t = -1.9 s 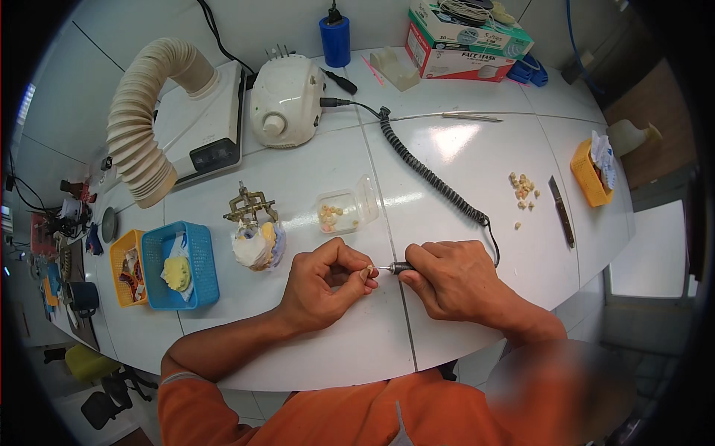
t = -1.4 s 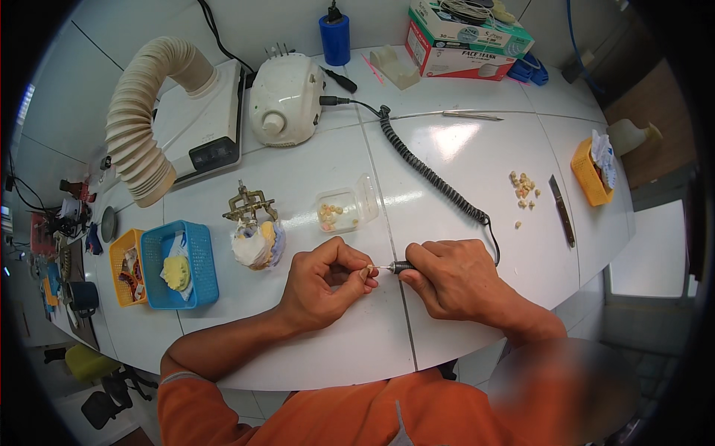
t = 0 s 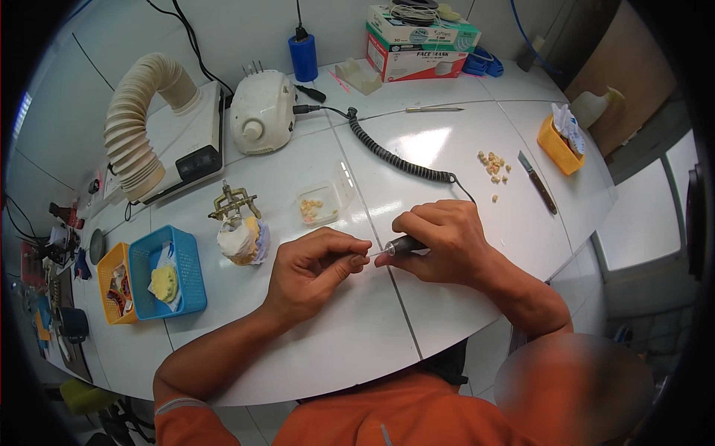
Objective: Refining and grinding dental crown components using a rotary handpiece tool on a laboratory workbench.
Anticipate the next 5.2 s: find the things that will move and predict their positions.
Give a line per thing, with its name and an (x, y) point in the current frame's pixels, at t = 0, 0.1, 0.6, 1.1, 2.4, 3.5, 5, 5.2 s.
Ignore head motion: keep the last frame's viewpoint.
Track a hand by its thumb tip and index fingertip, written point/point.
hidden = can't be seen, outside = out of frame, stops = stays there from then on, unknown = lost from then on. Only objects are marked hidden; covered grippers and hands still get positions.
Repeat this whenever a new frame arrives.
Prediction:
black rotary handpiece with coiled cord: (406, 244) (417, 220) (402, 195) (399, 213) (391, 243) stops
left hand: (359, 261)/(363, 246) (359, 260)/(362, 247) (363, 260)/(359, 249) (355, 266)/(353, 251) (351, 263)/(348, 247) (354, 268)/(348, 253) stops
right hand: (388, 254)/(410, 237) (387, 241)/(422, 221) (380, 220)/(417, 202) (386, 226)/(411, 215) (384, 256)/(409, 239) (386, 254)/(411, 240) (383, 259)/(406, 241) (383, 260)/(406, 241)

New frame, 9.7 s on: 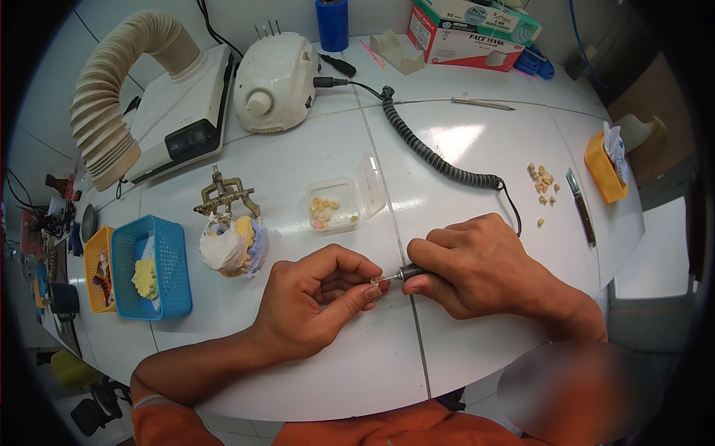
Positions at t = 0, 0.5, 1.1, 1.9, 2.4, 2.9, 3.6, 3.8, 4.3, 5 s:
left hand: (368, 288)/(373, 274) (367, 290)/(368, 275) (367, 290)/(366, 276) (366, 293)/(361, 281) (367, 292)/(361, 281) unknown

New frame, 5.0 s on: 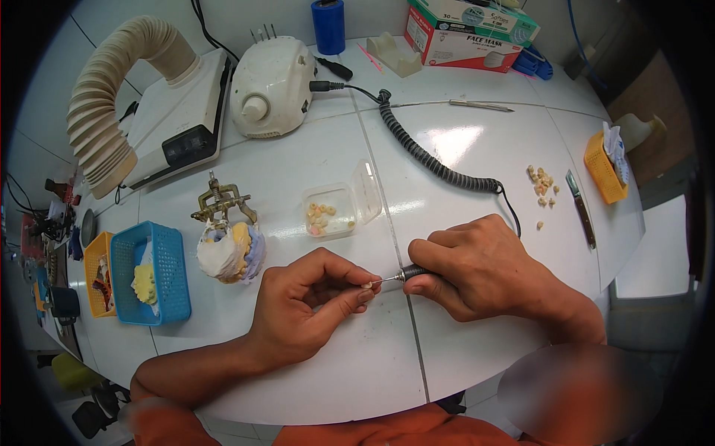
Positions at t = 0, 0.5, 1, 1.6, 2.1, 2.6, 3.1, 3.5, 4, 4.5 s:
small ivory dental crown: (368, 285) (368, 287) (369, 287) (369, 287) (369, 289) (369, 286) (367, 281) (359, 272) stops
left hand: (362, 295)/(361, 281) (363, 294)/(364, 281) (365, 296)/(362, 283) (364, 295)/(365, 283) (366, 299)/(367, 285) (363, 296)/(368, 279) (360, 293)/(364, 278) (357, 280)/(359, 266) (357, 282)/(360, 270) (357, 283)/(360, 275)

